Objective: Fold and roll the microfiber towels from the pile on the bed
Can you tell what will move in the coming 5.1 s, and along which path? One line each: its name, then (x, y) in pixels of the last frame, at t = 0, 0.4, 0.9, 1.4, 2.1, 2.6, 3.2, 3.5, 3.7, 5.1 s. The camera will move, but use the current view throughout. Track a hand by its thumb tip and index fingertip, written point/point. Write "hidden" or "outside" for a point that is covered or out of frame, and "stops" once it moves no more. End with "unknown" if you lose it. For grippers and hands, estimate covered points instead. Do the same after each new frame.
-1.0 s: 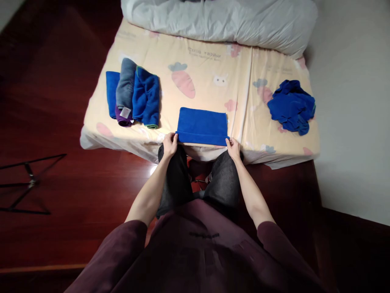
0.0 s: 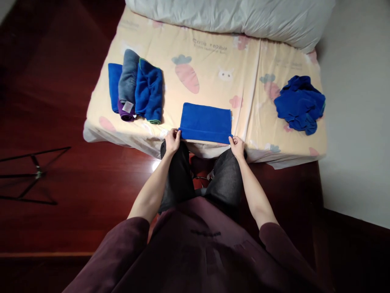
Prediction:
left hand: (179, 131)/(179, 132) (183, 136)/(185, 131) (190, 139)/(188, 128) (181, 136)/(184, 129) (179, 131)/(179, 130) stops
right hand: (230, 137)/(231, 142) (229, 139)/(228, 137) (224, 142)/(224, 134) (231, 142)/(226, 135) (231, 139)/(229, 136) stops

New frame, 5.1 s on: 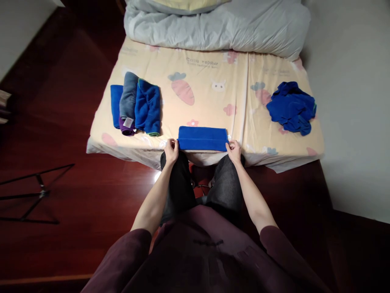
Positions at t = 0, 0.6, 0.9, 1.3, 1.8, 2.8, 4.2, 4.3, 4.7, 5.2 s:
left hand: (177, 140)/(176, 142) (178, 141)/(177, 142) (178, 142)/(178, 142) (179, 142)/(182, 141) (186, 148)/(183, 139) (178, 144)/(180, 139) (177, 141)/(176, 140) (177, 141)/(176, 140) (178, 141)/(178, 141) (175, 150)/(174, 149)

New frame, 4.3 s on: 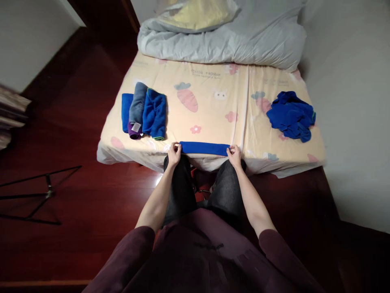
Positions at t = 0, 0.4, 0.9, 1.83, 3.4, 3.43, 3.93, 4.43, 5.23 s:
blue microfiber towel: (204, 148) (204, 149) (203, 149) (205, 146) (163, 119) (163, 119) (166, 119) (165, 118) (164, 116)
left hand: (180, 145)/(180, 145) (181, 145)/(181, 145) (178, 154)/(177, 153) (199, 142)/(198, 149) (163, 122)/(159, 111) (162, 120)/(158, 109) (158, 112)/(156, 106) (160, 116)/(157, 106) (163, 120)/(159, 109)

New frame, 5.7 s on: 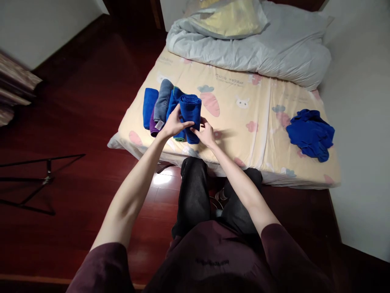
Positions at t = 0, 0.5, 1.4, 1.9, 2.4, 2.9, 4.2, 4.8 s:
blue microfiber towel: (310, 136) (310, 136) (310, 136) (311, 136) (317, 137) (279, 158) (214, 181) (217, 183)
left hand: (196, 124)/(189, 104) (196, 128)/(187, 108) (204, 141)/(208, 126) (194, 192)/(192, 177) (195, 186)/(190, 178) (202, 192)/(200, 183) unknown

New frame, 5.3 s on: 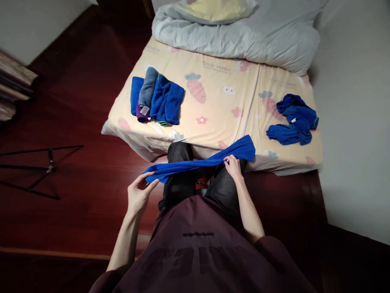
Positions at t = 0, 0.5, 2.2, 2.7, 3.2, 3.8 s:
blue microfiber towel: (200, 164) (189, 158) (172, 176) (182, 162) (207, 152) (236, 90)
left hand: (159, 178)/(153, 174) (131, 168)/(129, 165) (100, 168)/(105, 170) unknown
right hand: (226, 162)/(223, 162) (257, 148)/(256, 147) (255, 182)/(251, 182) (282, 160)/(281, 160) (310, 162)/(306, 159) (324, 97)/(329, 97)

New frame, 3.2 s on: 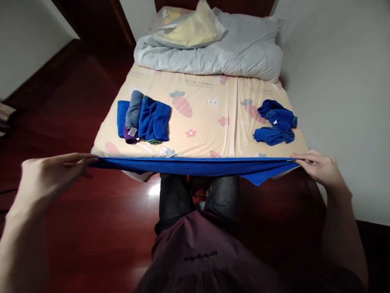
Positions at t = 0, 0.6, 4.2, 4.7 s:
blue microfiber towel: (196, 167) (220, 99) (213, 133) (214, 131)
left hand: (87, 158)/(91, 156) (150, 76)/(141, 79) (170, 119)/(167, 119) (175, 115)/(169, 117)
right hand: (295, 159)/(291, 157) (295, 100)/(299, 100) (252, 127)/(253, 124) (254, 126)/(253, 125)

